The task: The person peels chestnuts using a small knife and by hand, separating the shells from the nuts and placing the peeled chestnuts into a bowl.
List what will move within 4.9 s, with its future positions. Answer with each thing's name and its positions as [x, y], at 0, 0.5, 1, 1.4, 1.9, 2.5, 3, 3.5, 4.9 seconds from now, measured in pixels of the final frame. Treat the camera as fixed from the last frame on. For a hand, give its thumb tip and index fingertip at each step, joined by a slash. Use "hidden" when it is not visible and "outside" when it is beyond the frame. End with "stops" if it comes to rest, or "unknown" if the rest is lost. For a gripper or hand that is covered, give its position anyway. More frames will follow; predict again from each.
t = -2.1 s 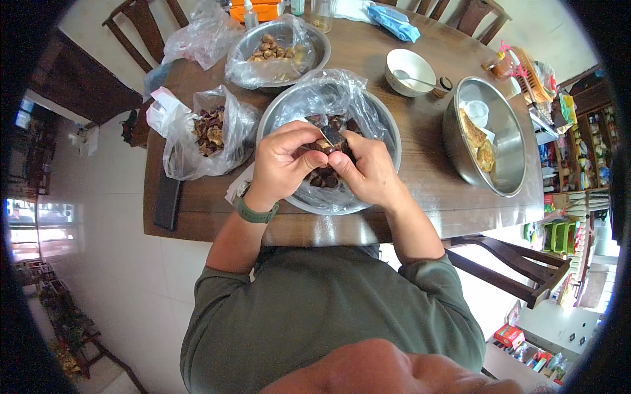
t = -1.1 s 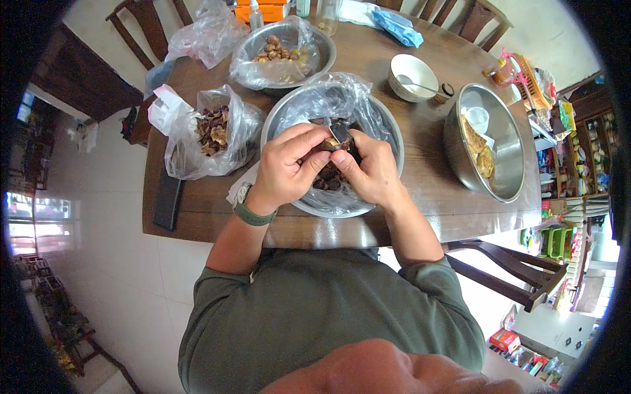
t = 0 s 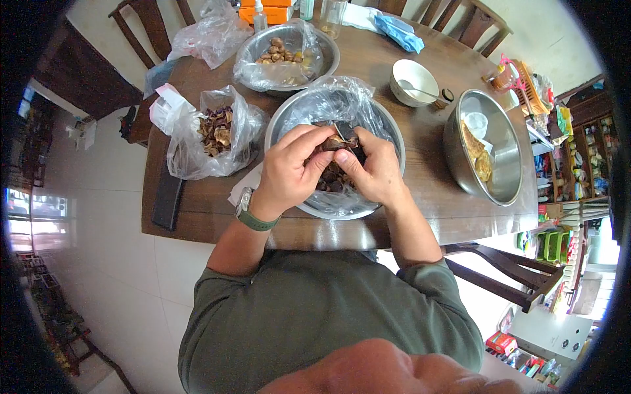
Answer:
small black-bladed knife: [345, 132] [338, 135] [343, 131] [345, 133] [340, 135] [364, 118] [194, 89] [327, 83] [334, 125]
brown chestnut: hidden hidden hidden hidden hidden hidden hidden [297, 117] [322, 135]
left hand: [330, 152]/[329, 129] [328, 150]/[326, 130] [335, 150]/[329, 125] [332, 152]/[333, 128] [331, 144]/[329, 122] [321, 142]/[337, 130] [333, 172]/[344, 157] [293, 124]/[304, 99] [321, 142]/[319, 124]
right hand: [333, 153]/[348, 149] [333, 152]/[350, 156] [335, 152]/[346, 149] [337, 152]/[346, 151] [331, 150]/[349, 151] [343, 136]/[366, 136] [208, 94]/[215, 74] [326, 108]/[334, 101] [331, 144]/[343, 142]

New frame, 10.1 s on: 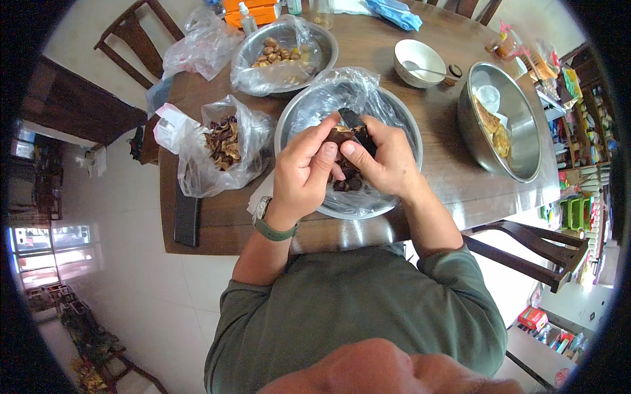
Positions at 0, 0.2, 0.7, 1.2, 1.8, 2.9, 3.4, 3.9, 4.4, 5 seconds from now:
small black-bladed knife: [354, 124] [356, 126] [352, 132] [351, 135] [346, 140] [341, 136] [343, 140] [361, 132] [362, 121] [364, 124]
brown chestnut: [339, 135] [341, 137] [339, 144] [337, 148] [334, 149] [332, 146] [331, 148] [343, 145] [345, 140] [342, 140]
left hand: [335, 145]/[336, 120] [332, 147]/[338, 122] [325, 147]/[341, 131] [334, 156]/[346, 142] [337, 156]/[342, 146] [338, 153]/[337, 150] [329, 153]/[338, 142] [335, 155]/[345, 135] [345, 150]/[348, 126] [339, 140]/[342, 120]
right hand: [340, 148]/[353, 140] [342, 149]/[357, 140] [339, 157]/[351, 144] [340, 160]/[353, 151] [337, 161]/[352, 155] [334, 158]/[355, 155] [335, 162]/[351, 153] [348, 157]/[350, 144] [353, 149]/[348, 150] [354, 149]/[351, 147]

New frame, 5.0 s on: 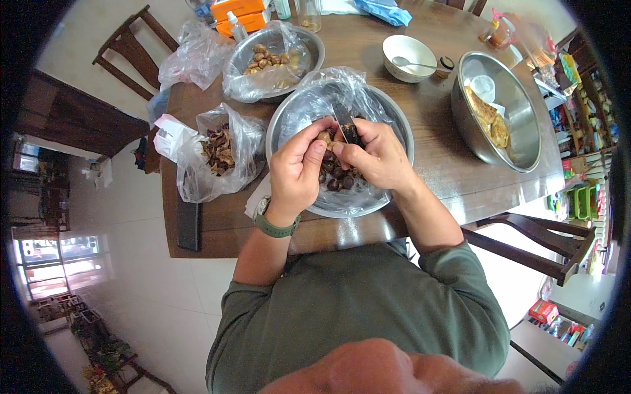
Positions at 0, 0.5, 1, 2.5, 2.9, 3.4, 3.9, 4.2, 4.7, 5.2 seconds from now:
small black-bladed knife: [346, 122] [352, 116] [225, 109] [333, 127] [329, 129] [326, 135] [332, 128] [328, 131] stops
brown chestnut: [325, 139] [334, 149] hidden hidden hidden hidden hidden hidden hidden hidden
left hand: [322, 140]/[325, 120] [297, 127]/[312, 116] [339, 155]/[342, 144] [312, 146]/[323, 125] [311, 146]/[327, 132] [312, 149]/[320, 125] [312, 152]/[325, 134] stops
right hand: [337, 148]/[335, 146] [339, 146]/[339, 150] [231, 134]/[249, 121] [326, 156]/[340, 143] [322, 155]/[332, 148] [317, 158]/[327, 147] [318, 163]/[334, 149] [319, 160]/[335, 151] [317, 162]/[328, 150] [319, 162]/[337, 148]

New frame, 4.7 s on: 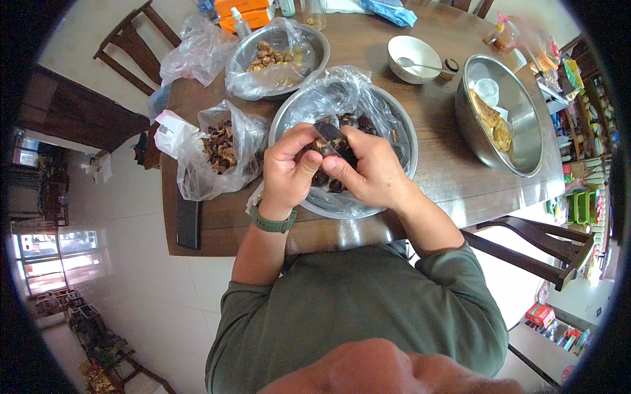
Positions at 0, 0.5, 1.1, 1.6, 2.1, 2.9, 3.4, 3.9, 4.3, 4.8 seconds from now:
small black-bladed knife: [331, 132] [332, 133] [331, 133] [330, 134] [327, 132] [327, 143] [326, 143] [331, 139] [342, 123] [367, 107]
brown chestnut: [321, 147] [323, 147] [324, 147] [325, 149] [326, 149] [323, 156] [321, 157] [320, 151] [323, 142] [312, 131]
left hand: [319, 156]/[327, 136] [318, 155]/[329, 138] [320, 156]/[329, 140] [324, 158]/[332, 137] [326, 156]/[330, 142] [320, 171]/[321, 133] [324, 176]/[328, 151] [328, 167]/[326, 143] [324, 153]/[323, 123] [311, 140]/[311, 108]
right hand: [322, 164]/[333, 151] [324, 164]/[342, 149] [325, 161]/[340, 155] [329, 161]/[332, 152] [327, 163]/[332, 152] [326, 170]/[329, 167] [326, 169]/[329, 163] [326, 165]/[329, 165] [338, 148]/[350, 138] [349, 136]/[356, 124]

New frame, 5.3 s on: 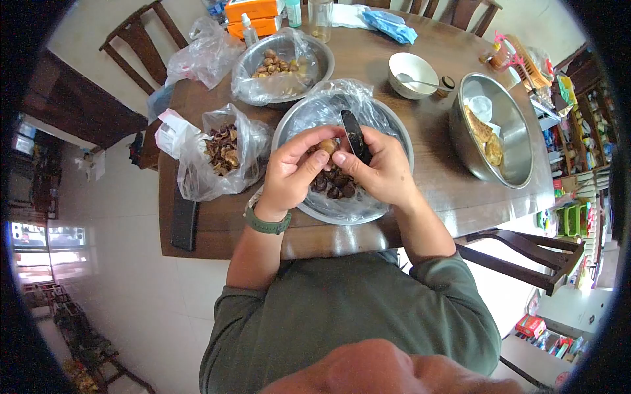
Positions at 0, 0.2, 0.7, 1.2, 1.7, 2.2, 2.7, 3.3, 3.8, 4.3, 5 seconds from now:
small black-bladed knife: [353, 132] [351, 136] [341, 143] [338, 144] [335, 138] [336, 144] [333, 146] [343, 139] [338, 148] [338, 146] [341, 141]
brown chestnut: [326, 147] [324, 147] [331, 153] [329, 152] [329, 150] [331, 154] [327, 154] [337, 155] stops
left hand: [322, 154]/[332, 128] [320, 153]/[330, 130] [319, 152]/[336, 141] [318, 146]/[336, 150] [317, 145]/[335, 138] [319, 152]/[338, 145] [322, 150]/[334, 136] [321, 155]/[340, 139] [322, 159]/[343, 146] [328, 158]/[342, 153] [327, 158]/[339, 141]
right hand: [335, 159]/[342, 151] [335, 166]/[347, 150] [330, 172]/[347, 158] [328, 164]/[342, 159] [328, 163]/[341, 158] [327, 167]/[340, 162] [328, 167]/[340, 160] [328, 174]/[346, 154] [329, 174]/[334, 159] [331, 172]/[339, 160] [332, 169]/[338, 160]

